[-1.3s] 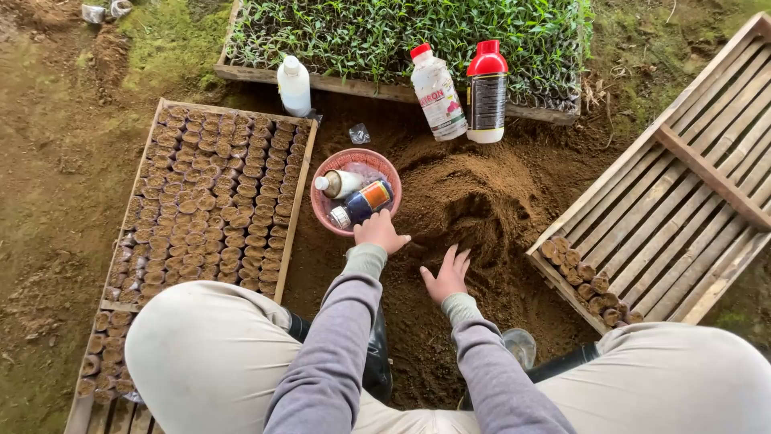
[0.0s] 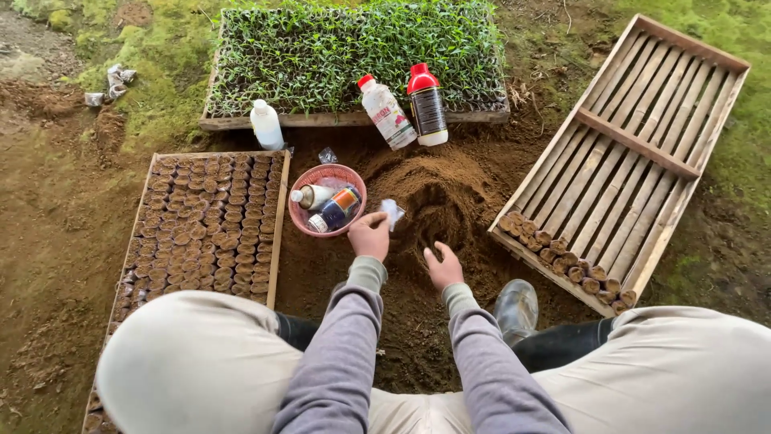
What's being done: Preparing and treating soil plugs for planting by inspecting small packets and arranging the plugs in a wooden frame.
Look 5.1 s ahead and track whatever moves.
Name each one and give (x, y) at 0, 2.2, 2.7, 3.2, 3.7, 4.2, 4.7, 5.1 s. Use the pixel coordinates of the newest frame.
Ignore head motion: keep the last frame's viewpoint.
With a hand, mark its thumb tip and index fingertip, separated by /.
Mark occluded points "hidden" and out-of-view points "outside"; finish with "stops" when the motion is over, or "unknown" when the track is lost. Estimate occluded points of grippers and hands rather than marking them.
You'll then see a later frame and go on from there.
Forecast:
small clear plastic seedling bag: (390, 213) (423, 215) (428, 242) (427, 250) (430, 234) (433, 243) (433, 239) (431, 232)
right hand: (424, 247)/(435, 241) (424, 213)/(425, 213) (429, 241)/(429, 234) (427, 252)/(434, 232) (432, 240)/(435, 218) (440, 245)/(449, 231) (435, 220)/(434, 213) (431, 228)/(434, 217)

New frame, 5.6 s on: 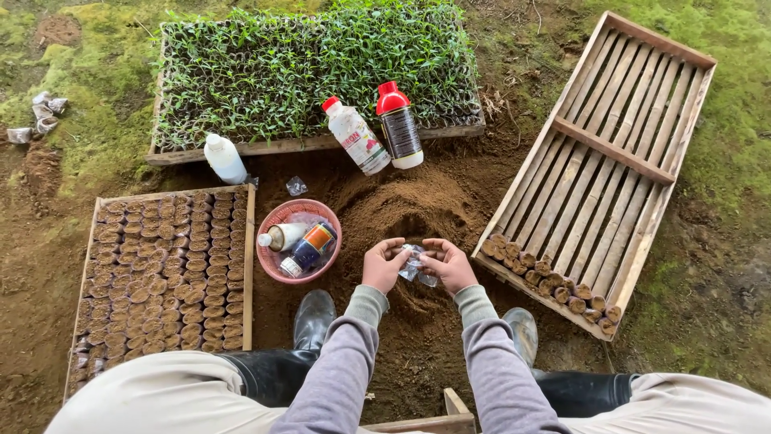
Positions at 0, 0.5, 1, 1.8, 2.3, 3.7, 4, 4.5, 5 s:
left hand: (411, 251)/(404, 240) (391, 206)/(386, 202) (387, 178)/(396, 150) (255, 207)/(268, 190) (340, 192)/(365, 164) (413, 264)/(414, 265) (415, 263)/(413, 260) (416, 263)/(409, 252) (405, 260)/(402, 251)
right hand: (418, 258)/(423, 241) (421, 259)/(427, 245) (423, 261)/(429, 248) (423, 260)/(428, 246) (423, 262)/(428, 248) (419, 269)/(419, 249) (418, 266)/(420, 245) (423, 262)/(425, 244) (440, 251)/(433, 250)

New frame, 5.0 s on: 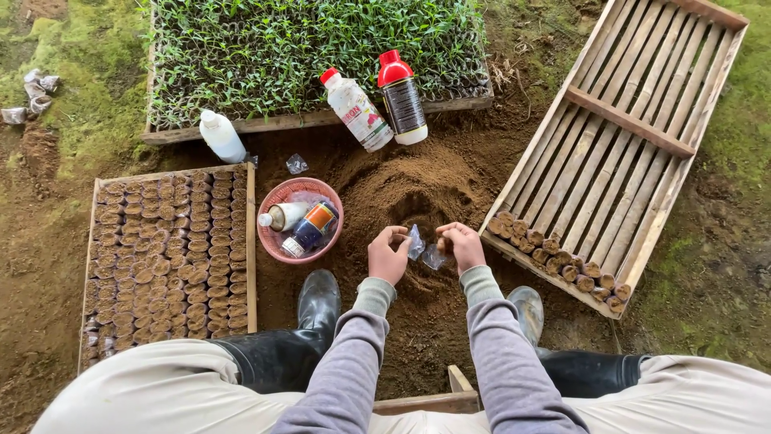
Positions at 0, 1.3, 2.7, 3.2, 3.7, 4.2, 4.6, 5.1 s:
left hand: (409, 241)/(407, 232) (417, 239)/(414, 232) (430, 248)/(429, 244) (428, 268)/(423, 247) (423, 284)/(423, 262) (428, 297)/(421, 265) (432, 304)/(418, 268) (427, 290)/(412, 248)
right hand: (445, 231)/(438, 230) (432, 235)/(436, 227) (433, 239)/(436, 229) (431, 239)/(434, 234) (455, 234)/(455, 225) (435, 221)/(432, 220) (427, 229)/(421, 228) (452, 244)/(453, 242)

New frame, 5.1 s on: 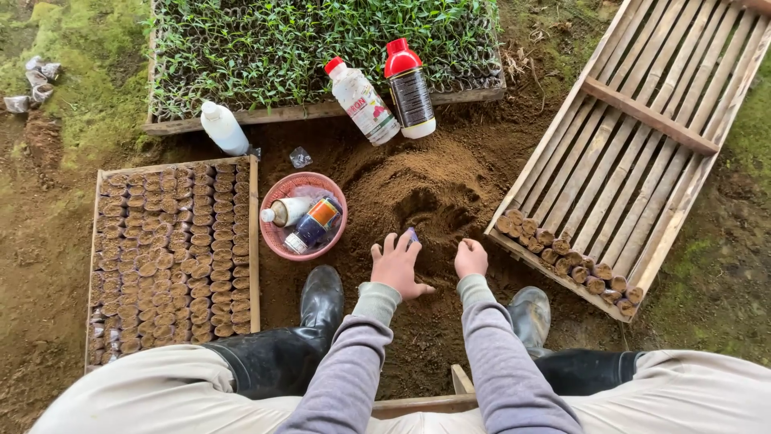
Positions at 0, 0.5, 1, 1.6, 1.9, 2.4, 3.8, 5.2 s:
small clear plastic seedling bag: (411, 237) (414, 233) (420, 233) (421, 230) (417, 224) (418, 212) stops
left hand: (433, 292)/(418, 248) (429, 282)/(421, 243) (432, 281)/(427, 248) (430, 278)/(426, 244) (425, 271)/(424, 233) (414, 251)/(416, 215) (417, 231)/(419, 223) (414, 254)/(419, 213)
right hand: (459, 242)/(461, 240) (451, 218)/(448, 216) (437, 229)/(426, 224) (441, 241)/(423, 236) (437, 235)/(421, 224) (432, 225)/(419, 210) (435, 196)/(433, 196) (434, 251)/(433, 230)

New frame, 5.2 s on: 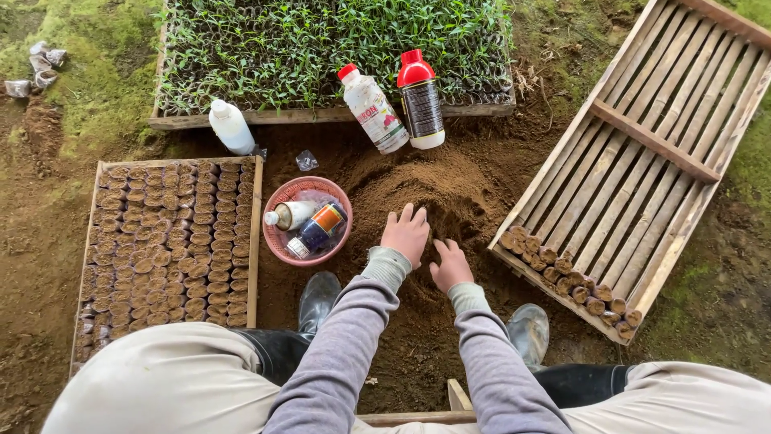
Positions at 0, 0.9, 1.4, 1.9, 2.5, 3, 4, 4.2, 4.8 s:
left hand: (417, 265)/(424, 225) (419, 243)/(424, 232) (424, 240)/(427, 232) (418, 270)/(424, 231) (414, 258)/(422, 231) (422, 243)/(426, 229) (423, 270)/(423, 231) stops
right hand: (435, 262)/(435, 242) (440, 230)/(427, 209) (436, 238)/(426, 221) (435, 268)/(438, 251) (437, 228)/(436, 216) (440, 231)/(425, 222) (430, 263)/(434, 252) (434, 242)/(439, 234) (440, 232)/(423, 221)

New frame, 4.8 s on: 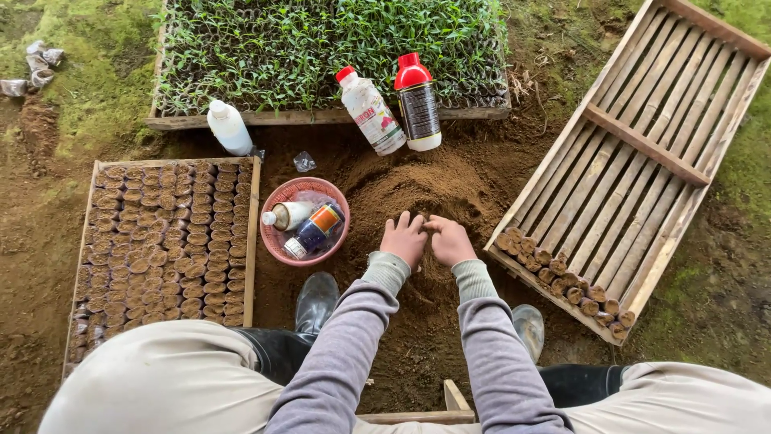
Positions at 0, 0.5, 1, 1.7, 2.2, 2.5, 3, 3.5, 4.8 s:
small clear plastic seedling bag: (423, 225) (421, 224) (421, 224) (423, 224) (423, 223) (425, 227) (424, 233) (424, 241) (404, 241)
left hand: (418, 272)/(423, 236) (422, 270)/(423, 231) (422, 271)/(422, 232) (418, 271)/(419, 238) (424, 262)/(422, 231) (413, 244)/(423, 233) (411, 238)/(412, 232) (415, 219)/(436, 237) (392, 219)/(409, 242)
right hand: (439, 235)/(422, 224) (450, 243)/(439, 223) (433, 271)/(435, 261) (440, 234)/(424, 221) (440, 240)/(426, 220) (431, 241)/(426, 229) (428, 237)/(429, 234) (428, 246)/(428, 237) (431, 257)/(431, 248)

